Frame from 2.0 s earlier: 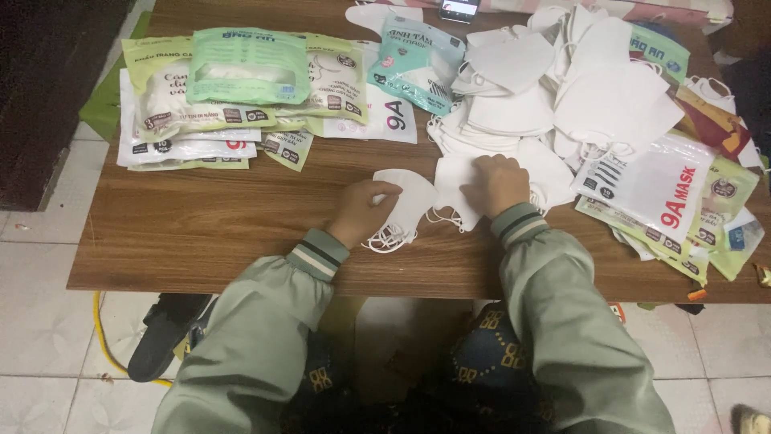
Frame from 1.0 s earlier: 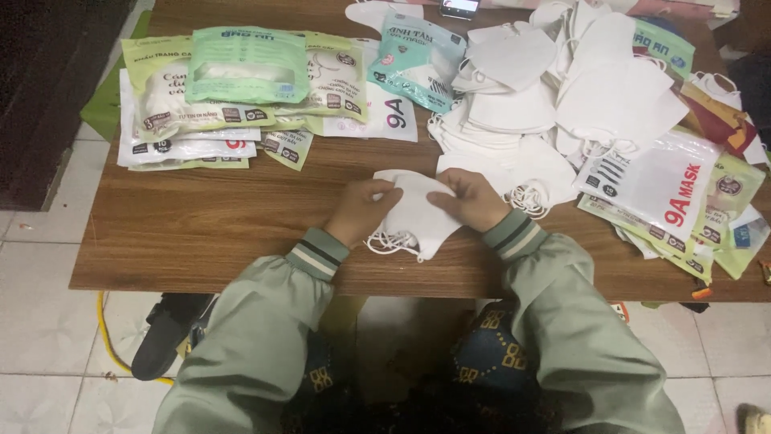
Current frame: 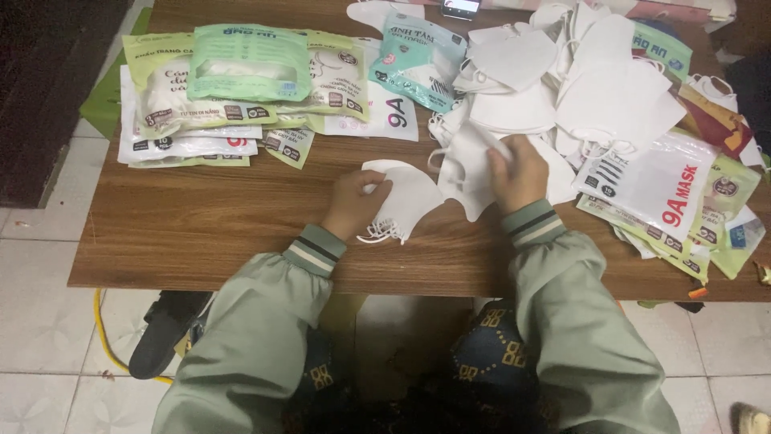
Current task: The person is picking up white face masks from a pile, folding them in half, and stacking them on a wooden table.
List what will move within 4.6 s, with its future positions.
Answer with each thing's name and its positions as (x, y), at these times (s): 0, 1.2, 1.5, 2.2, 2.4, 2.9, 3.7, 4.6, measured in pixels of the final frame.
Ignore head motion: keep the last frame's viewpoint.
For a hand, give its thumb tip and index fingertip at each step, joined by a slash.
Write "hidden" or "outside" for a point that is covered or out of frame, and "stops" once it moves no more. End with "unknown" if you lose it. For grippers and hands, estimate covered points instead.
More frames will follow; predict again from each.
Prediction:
white face mask: hidden (466, 181) (460, 190) (436, 198) (416, 206) hidden hidden hidden
small stack of white masks: (555, 175) (555, 175) (555, 175) (555, 175) (555, 175) (555, 175) (528, 178) (514, 209)
right hand: (493, 153)/(500, 146) (474, 175)/(479, 161) (476, 187)/(485, 169) (453, 176)/(455, 164) (432, 188)/(434, 180) (455, 185)/(455, 183) (528, 166)/(531, 157) (508, 194)/(507, 171)

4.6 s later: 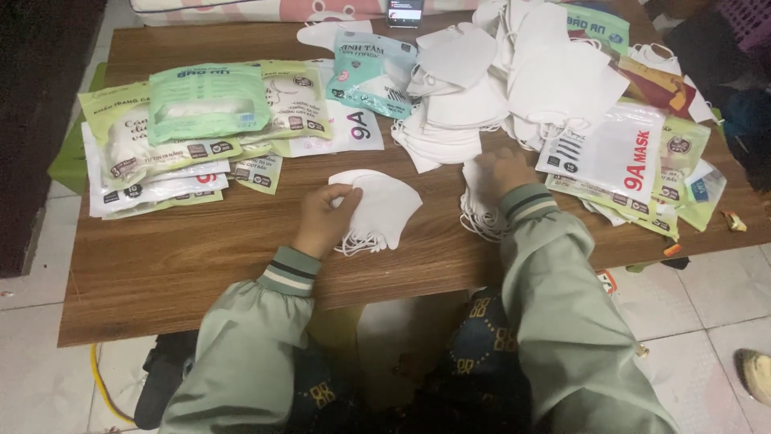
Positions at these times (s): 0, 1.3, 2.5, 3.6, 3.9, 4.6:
stack of white folded masks: (376, 206) (378, 209) (370, 212) (364, 198) stops
white face mask: hidden (483, 185) (422, 218) (429, 207) (437, 189) (414, 185)
right hand: (478, 186)/(474, 164) (488, 188)/(487, 163) (415, 199)/(414, 195) (435, 186)/(424, 165) (454, 167)/(445, 149) (441, 173)/(440, 175)

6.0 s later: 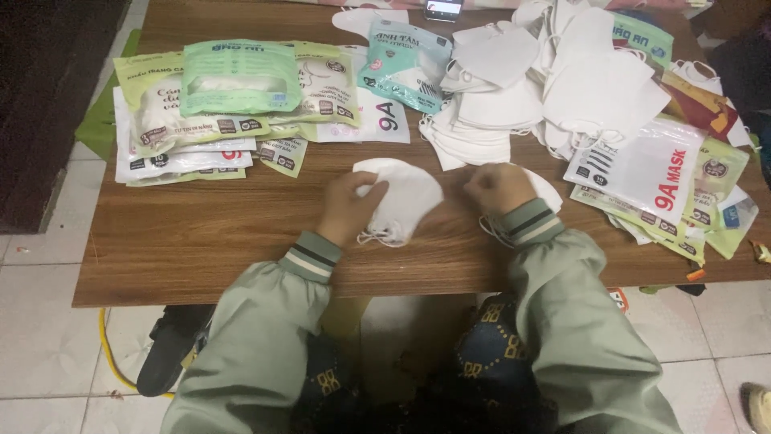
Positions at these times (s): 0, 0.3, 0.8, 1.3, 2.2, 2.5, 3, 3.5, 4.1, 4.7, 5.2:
stack of white folded masks: (400, 197) (401, 196) (398, 196) (399, 198) (400, 198) (399, 198) (399, 198) (399, 196) (401, 206) (410, 213) (405, 205)
white face mask: hidden (509, 184) (508, 183) (507, 184) (507, 186) (505, 185) (504, 184) (484, 185) (425, 214) (417, 217) hidden
left hand: (387, 185)/(381, 181) (382, 179)/(381, 176) (384, 183)/(383, 181) (385, 182)/(381, 180) (385, 182)/(383, 181) (385, 182)/(383, 180) (386, 182)/(383, 181) (385, 182)/(383, 181) (395, 187)/(392, 185) (408, 194)/(401, 190) (395, 189)/(390, 185)
right hand: (469, 184)/(473, 183) (507, 187)/(516, 159) (505, 191)/(524, 167) (522, 180)/(528, 171) (521, 184)/(519, 168) (516, 190)/(520, 176) (512, 193)/(520, 174) (489, 172)/(494, 163) (424, 196)/(425, 193) (417, 196)/(418, 193) (436, 185)/(441, 166)

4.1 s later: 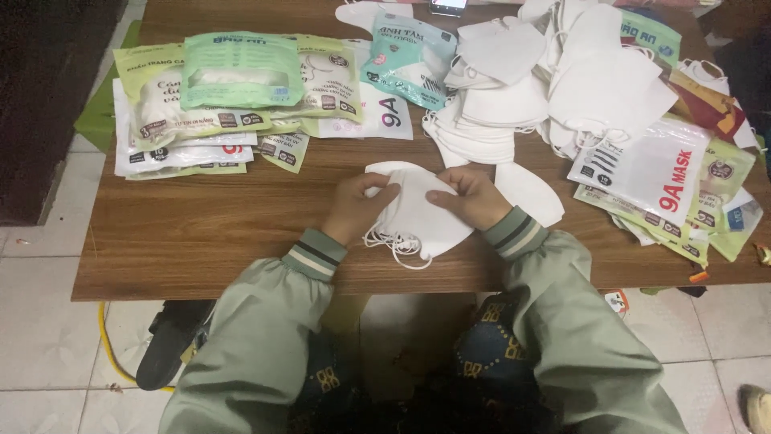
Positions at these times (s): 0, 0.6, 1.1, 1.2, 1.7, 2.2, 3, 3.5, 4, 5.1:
stack of white folded masks: (404, 205) (413, 212) (407, 204) (407, 201) (408, 221) (427, 198) (428, 178) (416, 194) (410, 188) (363, 130)
left hand: (398, 185)/(395, 183) (411, 193)/(404, 189) (398, 187)/(393, 183) (399, 185)/(395, 181) (408, 195)/(404, 191) (430, 181)/(412, 175) (429, 177)/(418, 174) (415, 177)/(382, 178) (402, 174)/(393, 167) (338, 129)/(343, 113)
right hand: (427, 195)/(428, 192) (420, 195)/(421, 191) (439, 184)/(444, 165) (443, 187)/(448, 168) (440, 228)/(457, 202) (432, 194)/(443, 173) (429, 170)/(439, 148) (461, 146)/(466, 136) (472, 149)/(477, 141) (450, 172)/(456, 154)

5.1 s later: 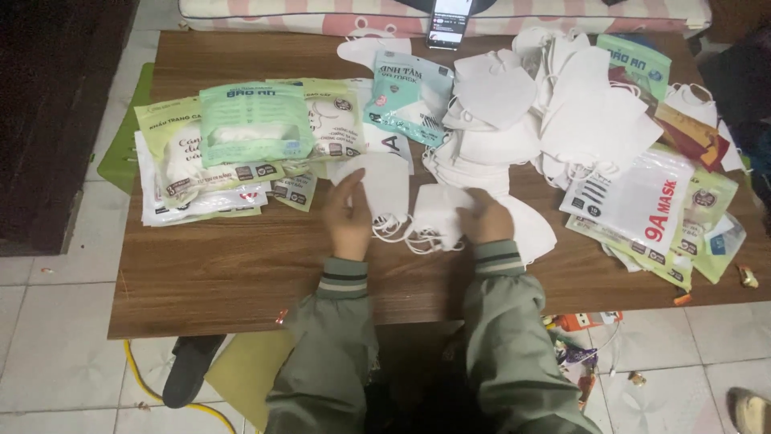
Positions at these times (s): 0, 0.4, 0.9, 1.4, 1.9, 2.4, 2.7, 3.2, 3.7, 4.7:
stack of white folded masks: (379, 186) (393, 194) (400, 205) (400, 200) (400, 202) (398, 201) (397, 200) (395, 200) (396, 201) (404, 214)
white face mask: hidden (454, 209) (428, 206) hidden hidden hidden hidden hidden hidden hidden
white face mask: hidden hidden hidden (451, 213) (450, 214) (450, 213) (450, 213) (448, 214) (446, 215) (425, 216)
left hand: (357, 186)/(360, 170) (376, 191)/(381, 178) (401, 188)/(399, 184) (382, 186)/(385, 184) (378, 186)/(385, 184) (375, 187)/(379, 185) (374, 187)/(379, 186) (375, 186)/(378, 185) (373, 187)/(378, 186) (392, 191)/(399, 192)
right hand: (460, 209)/(466, 191) (486, 193)/(485, 188) (460, 193)/(457, 188) (469, 211)/(483, 190) (477, 208)/(479, 197) (476, 210)/(481, 192) (474, 210)/(481, 195) (481, 204)/(481, 200) (471, 213)/(478, 198) (440, 200)/(444, 200)

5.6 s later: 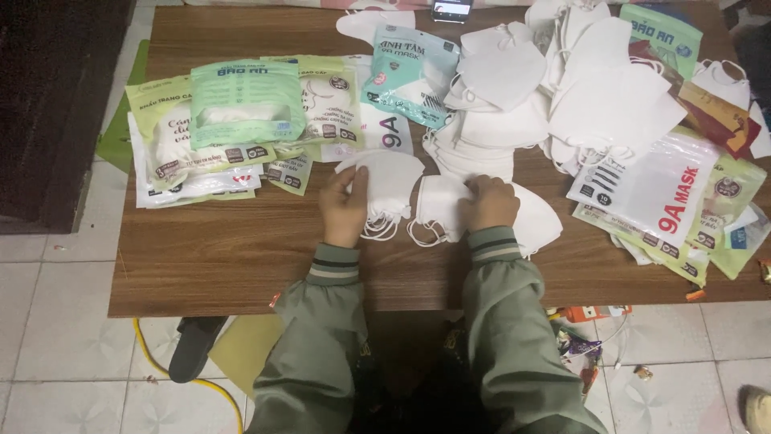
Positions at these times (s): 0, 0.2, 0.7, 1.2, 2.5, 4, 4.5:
stack of white folded masks: (387, 183) (386, 183) (383, 183) (404, 209) (389, 201) (406, 205) (405, 205)
small stack of white masks: (535, 219) (535, 219) (535, 219) (535, 219) (535, 219) (479, 216) (481, 216)
white face mask: (442, 205) (442, 205) (441, 184) (419, 210) hidden hidden hidden
left hand: (363, 169)/(370, 167) (363, 167)/(370, 166) (365, 171)/(370, 169) (394, 184)/(397, 184) (381, 177)/(386, 177) (392, 183)/(392, 182) (390, 183)/(390, 181)
right hand: (468, 201)/(472, 186) (472, 198)/(473, 187) (469, 176)/(474, 170) (435, 193)/(442, 189) (443, 188)/(448, 183) (493, 193)/(496, 179) (499, 205)/(507, 193)

